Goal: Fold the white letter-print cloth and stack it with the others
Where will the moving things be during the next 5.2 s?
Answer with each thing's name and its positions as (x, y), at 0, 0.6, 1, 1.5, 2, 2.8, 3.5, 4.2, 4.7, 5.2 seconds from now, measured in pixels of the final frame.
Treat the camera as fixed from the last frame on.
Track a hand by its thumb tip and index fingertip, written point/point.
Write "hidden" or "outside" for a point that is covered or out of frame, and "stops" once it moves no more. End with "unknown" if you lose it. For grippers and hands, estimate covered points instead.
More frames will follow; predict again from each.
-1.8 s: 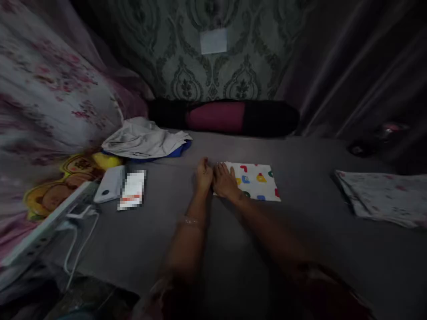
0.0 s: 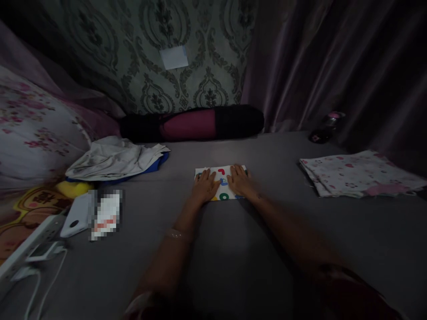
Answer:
white letter-print cloth: (222, 183) (224, 183) (225, 180) (226, 152) (225, 179) stops
left hand: (219, 182)/(215, 173) (210, 173)/(208, 170) (211, 169)/(210, 165) (203, 157)/(209, 151) (204, 191)/(215, 185) (222, 181)/(219, 172) (221, 174)/(218, 166) (218, 174)/(214, 167) (218, 176)/(212, 168) (211, 175)/(204, 169)
right hand: (229, 175)/(231, 167) (235, 169)/(232, 167) (241, 168)/(234, 165) (247, 153)/(240, 150) (251, 189)/(241, 188) (225, 182)/(224, 171) (224, 176)/(222, 167) (227, 174)/(228, 165) (228, 175)/(230, 167) (237, 173)/(242, 165)

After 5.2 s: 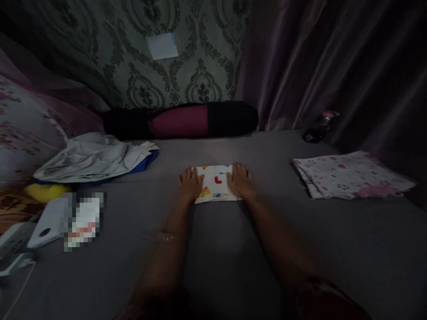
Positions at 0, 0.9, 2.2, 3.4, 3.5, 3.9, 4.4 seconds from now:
left hand: (202, 176)/(195, 169) (216, 179)/(209, 170) (179, 170)/(180, 162) (182, 169)/(183, 160) (190, 169)/(191, 160) (211, 179)/(211, 170) (207, 174)/(206, 166)

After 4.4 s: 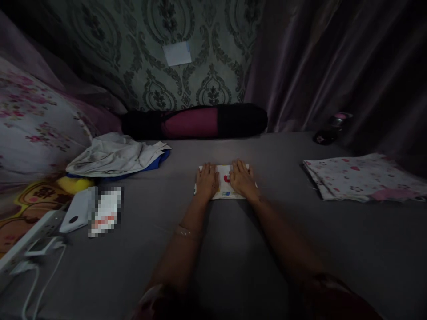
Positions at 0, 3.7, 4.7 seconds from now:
white letter-print cloth: (225, 181) (358, 167) (352, 178)
left hand: (217, 174)/(215, 166) (329, 161)/(321, 163) unknown
right hand: (231, 172)/(233, 163) (400, 160)/(401, 159) (418, 172)/(409, 169)

